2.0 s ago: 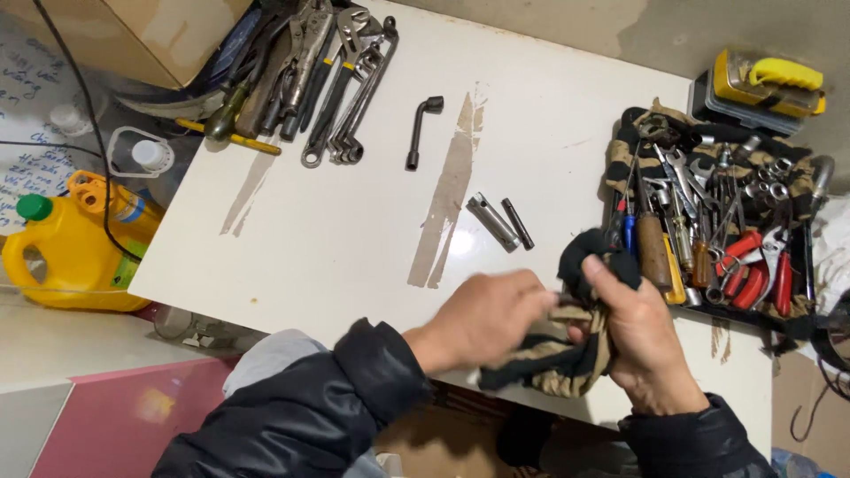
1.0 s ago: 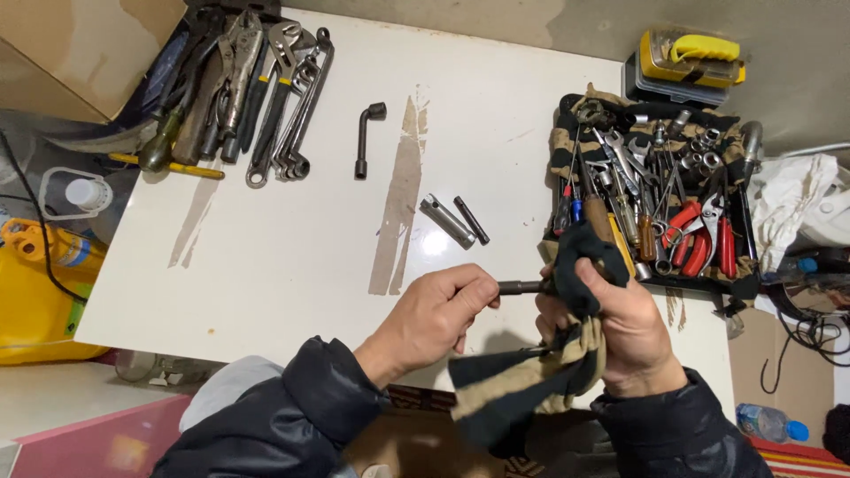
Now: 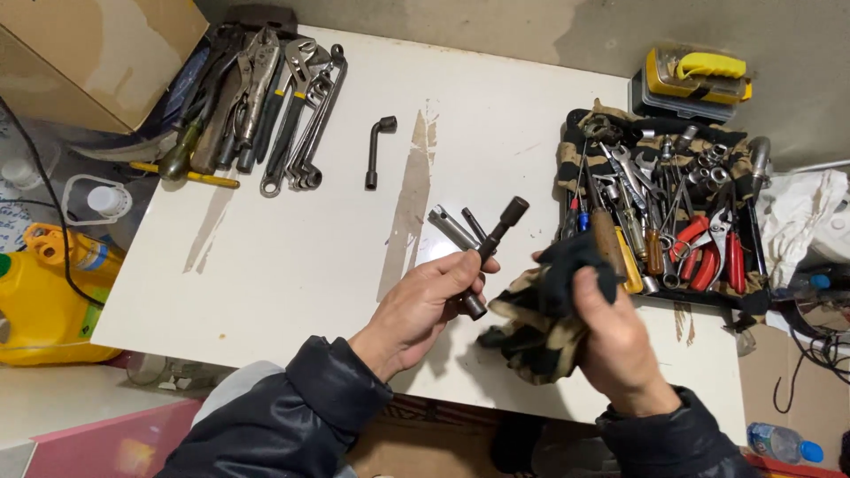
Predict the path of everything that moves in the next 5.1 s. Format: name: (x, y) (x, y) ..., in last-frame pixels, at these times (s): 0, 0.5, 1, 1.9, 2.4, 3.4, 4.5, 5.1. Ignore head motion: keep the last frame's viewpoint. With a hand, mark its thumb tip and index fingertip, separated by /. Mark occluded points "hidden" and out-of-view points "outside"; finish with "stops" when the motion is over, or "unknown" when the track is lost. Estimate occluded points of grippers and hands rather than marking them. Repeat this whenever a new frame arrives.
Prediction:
black and tan striped cloth: (551, 312) (498, 339) (506, 325) (532, 338) (527, 328) (521, 332) (546, 297) (521, 311)
dark L-shaped socket wrench: (489, 248) (488, 253) (470, 241) (495, 285) (422, 198) (386, 142) (369, 134) (369, 134)
dark L-shaped socket wrench: (373, 150) (373, 150) (373, 150) (373, 150) (373, 150) (383, 124) (360, 129) (360, 129)
left hand: (477, 255)/(498, 270) (479, 263)/(498, 278) (466, 251)/(489, 264) (504, 292)/(497, 274) (430, 200)/(422, 210) (375, 155)/(374, 147) (419, 147)/(416, 145) (431, 231)/(436, 237)
right hand: (582, 273)/(535, 257) (485, 333)/(479, 313) (491, 328)/(497, 286) (548, 283)/(540, 265) (533, 281)/(531, 279) (512, 312)/(511, 302) (531, 304)/(544, 273) (520, 333)/(528, 284)

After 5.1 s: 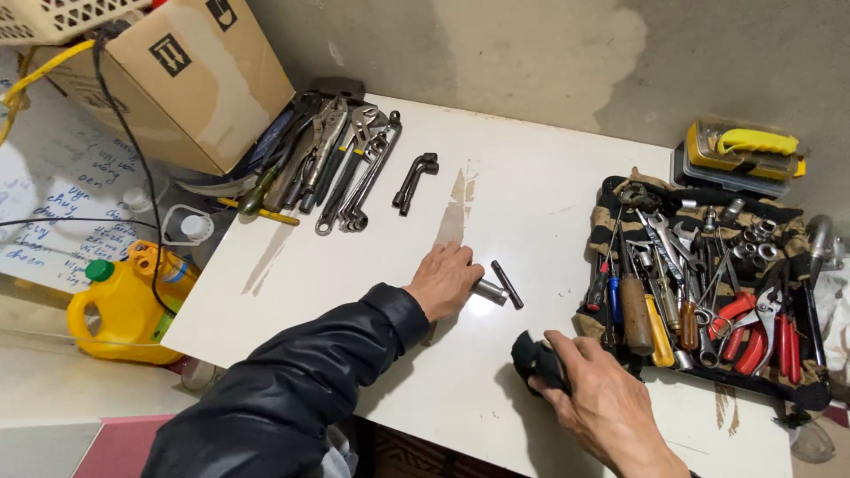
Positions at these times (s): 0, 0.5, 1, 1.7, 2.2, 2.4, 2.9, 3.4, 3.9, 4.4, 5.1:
black and tan striped cloth: (537, 362) (539, 354) (573, 279) (523, 337) (523, 362) (532, 334) (532, 340) (538, 281) (570, 319) (534, 321) (544, 346)
silver tubular socket: (483, 288) (467, 266) (499, 331) (502, 355) (503, 360) (499, 366) (514, 343) (501, 351) (513, 328) (497, 337) (493, 344)
left hand: (462, 274)/(466, 281) (466, 273)/(473, 281) (496, 326)/(499, 344) (503, 336)/(507, 373) (510, 371)/(485, 365) (500, 342)/(509, 387) (499, 338)/(489, 362) (512, 328)/(515, 377) (502, 318)/(526, 351) (500, 317)/(506, 341) (504, 320)/(529, 332)
right hand: (533, 384)/(547, 337) (570, 369)/(573, 357) (586, 320)/(575, 294) (527, 332)/(530, 301) (535, 322)/(518, 323) (541, 329)/(536, 319) (553, 305)/(541, 316) (534, 322)/(538, 300) (595, 315)/(612, 367) (536, 316)/(543, 300) (546, 327)/(571, 305)

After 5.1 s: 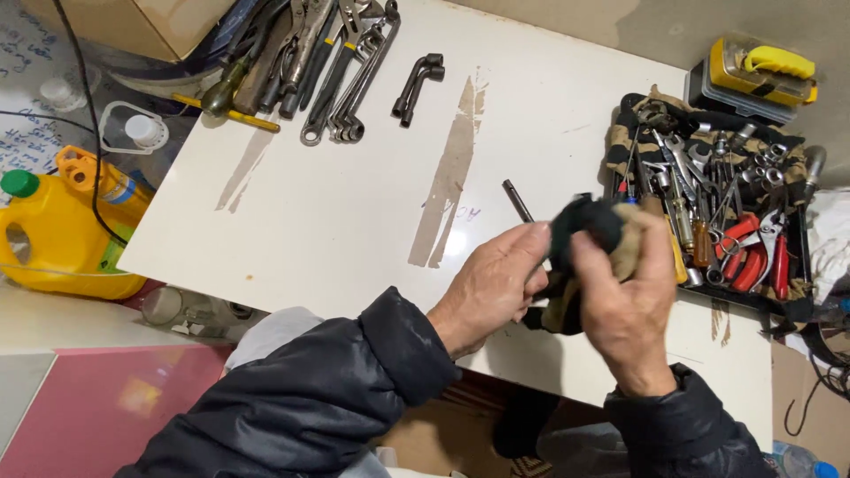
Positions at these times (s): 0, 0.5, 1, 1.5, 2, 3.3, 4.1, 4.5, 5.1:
black and tan striped cloth: (584, 259) (562, 254) (570, 253) (617, 242) (584, 287) (580, 289) (584, 282) (581, 284) (577, 286)
silver tubular socket: (531, 258) (528, 264) (530, 258) (559, 243) (550, 275) (542, 281) (532, 277) (527, 275) (524, 275)
left hand: (545, 231)/(567, 245) (532, 223)/(553, 255) (533, 215)/(540, 259) (544, 223)/(541, 268) (572, 289)/(530, 282) (553, 241)/(543, 295) (565, 253)/(552, 297) (534, 255)/(539, 291) (540, 239)/(537, 294)
right hand: (589, 238)/(617, 213) (559, 261)/(557, 249) (573, 246)/(578, 243) (645, 219)/(643, 200) (594, 237)/(593, 235) (590, 244)/(581, 257) (600, 245)/(597, 242) (563, 281)/(573, 247) (569, 277)/(576, 243)

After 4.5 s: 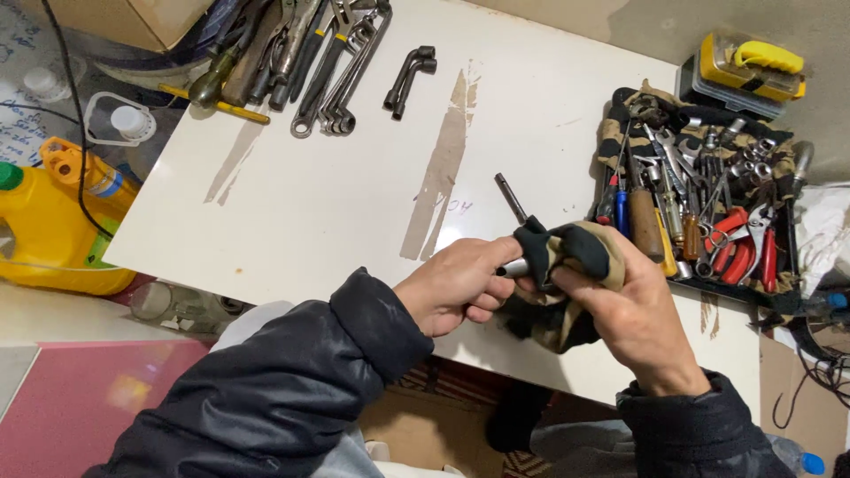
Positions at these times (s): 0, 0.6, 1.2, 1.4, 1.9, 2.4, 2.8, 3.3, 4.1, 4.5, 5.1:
black and tan striped cloth: (568, 276) (565, 278) (565, 284) (571, 276) (605, 252) (566, 247) (558, 252) (565, 252) (521, 250) (529, 227) (555, 234)
silver tubular socket: (515, 268) (512, 267) (517, 265) (518, 265) (538, 239) (533, 240) (534, 249) (540, 244) (511, 212) (538, 202) (520, 235)
left hand: (523, 248)/(527, 284) (528, 232)/(526, 287) (554, 261)/(517, 283) (525, 233)/(525, 282) (519, 216)/(527, 273) (510, 217)/(524, 274) (521, 226)/(528, 268) (524, 214)/(527, 274) (494, 210)/(506, 242) (522, 181)/(528, 220) (511, 191)/(533, 242)
right hand: (551, 274)/(561, 240) (557, 269)/(564, 235) (586, 225)/(579, 233) (553, 268)/(567, 240) (615, 220)/(609, 215) (581, 217)/(576, 212) (558, 224)/(562, 227) (580, 223)/(572, 222) (516, 251)/(516, 243) (530, 235)/(528, 220) (551, 225)/(554, 219)

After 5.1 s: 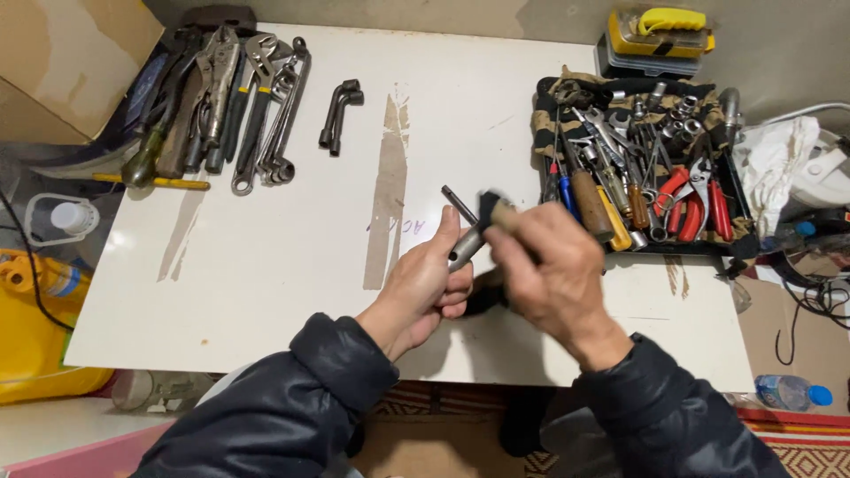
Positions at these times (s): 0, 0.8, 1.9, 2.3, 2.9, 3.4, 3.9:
black and tan striped cloth: (495, 239) (497, 239) (527, 253) (510, 262) (507, 240) (502, 238) (489, 247)
silver tubular socket: (467, 246) (465, 264) (485, 254) (473, 278) (470, 261) (463, 250) (435, 240)
left hand: (446, 207)/(483, 249) (468, 224)/(488, 260) (483, 233)/(495, 270) (472, 239)/(498, 277) (465, 218)/(475, 267) (450, 221)/(473, 262) (475, 238)/(459, 252)
right hand: (489, 232)/(491, 225) (494, 252)/(489, 226) (525, 205)/(523, 190) (489, 244)/(491, 219) (520, 218)/(517, 200) (535, 213)/(528, 208) (518, 222)/(519, 204)

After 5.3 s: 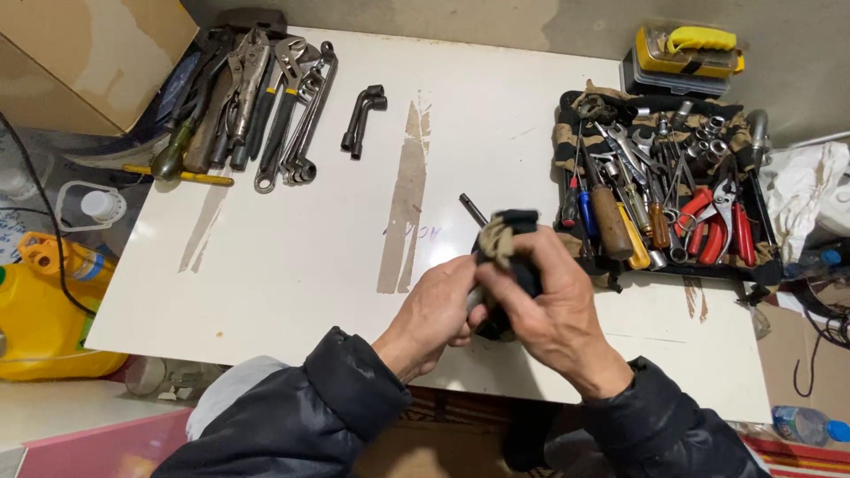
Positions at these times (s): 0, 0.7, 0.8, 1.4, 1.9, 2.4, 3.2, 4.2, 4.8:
black and tan striped cloth: (505, 266) (506, 307) (507, 308) (511, 310) (529, 292) (505, 296) (521, 302) (522, 302) (512, 306)
silver tubular socket: (475, 295) (495, 300) (505, 295) (502, 303) (489, 273) (477, 289) (504, 291) (490, 290) (487, 298)
left hand: (484, 252)/(497, 284) (489, 256)/(499, 293) (498, 266)/(503, 301) (497, 271)/(496, 313) (471, 251)/(490, 280) (477, 258)/(491, 282) (501, 265)/(505, 308) (494, 264)/(490, 294) (494, 264)/(494, 292)
right hand: (480, 270)/(496, 255) (512, 245)/(506, 266) (509, 242)/(515, 275) (517, 244)/(531, 293) (585, 198)/(576, 217) (505, 271)/(484, 236) (518, 254)/(509, 260) (530, 254)/(515, 222) (515, 261)/(513, 272)

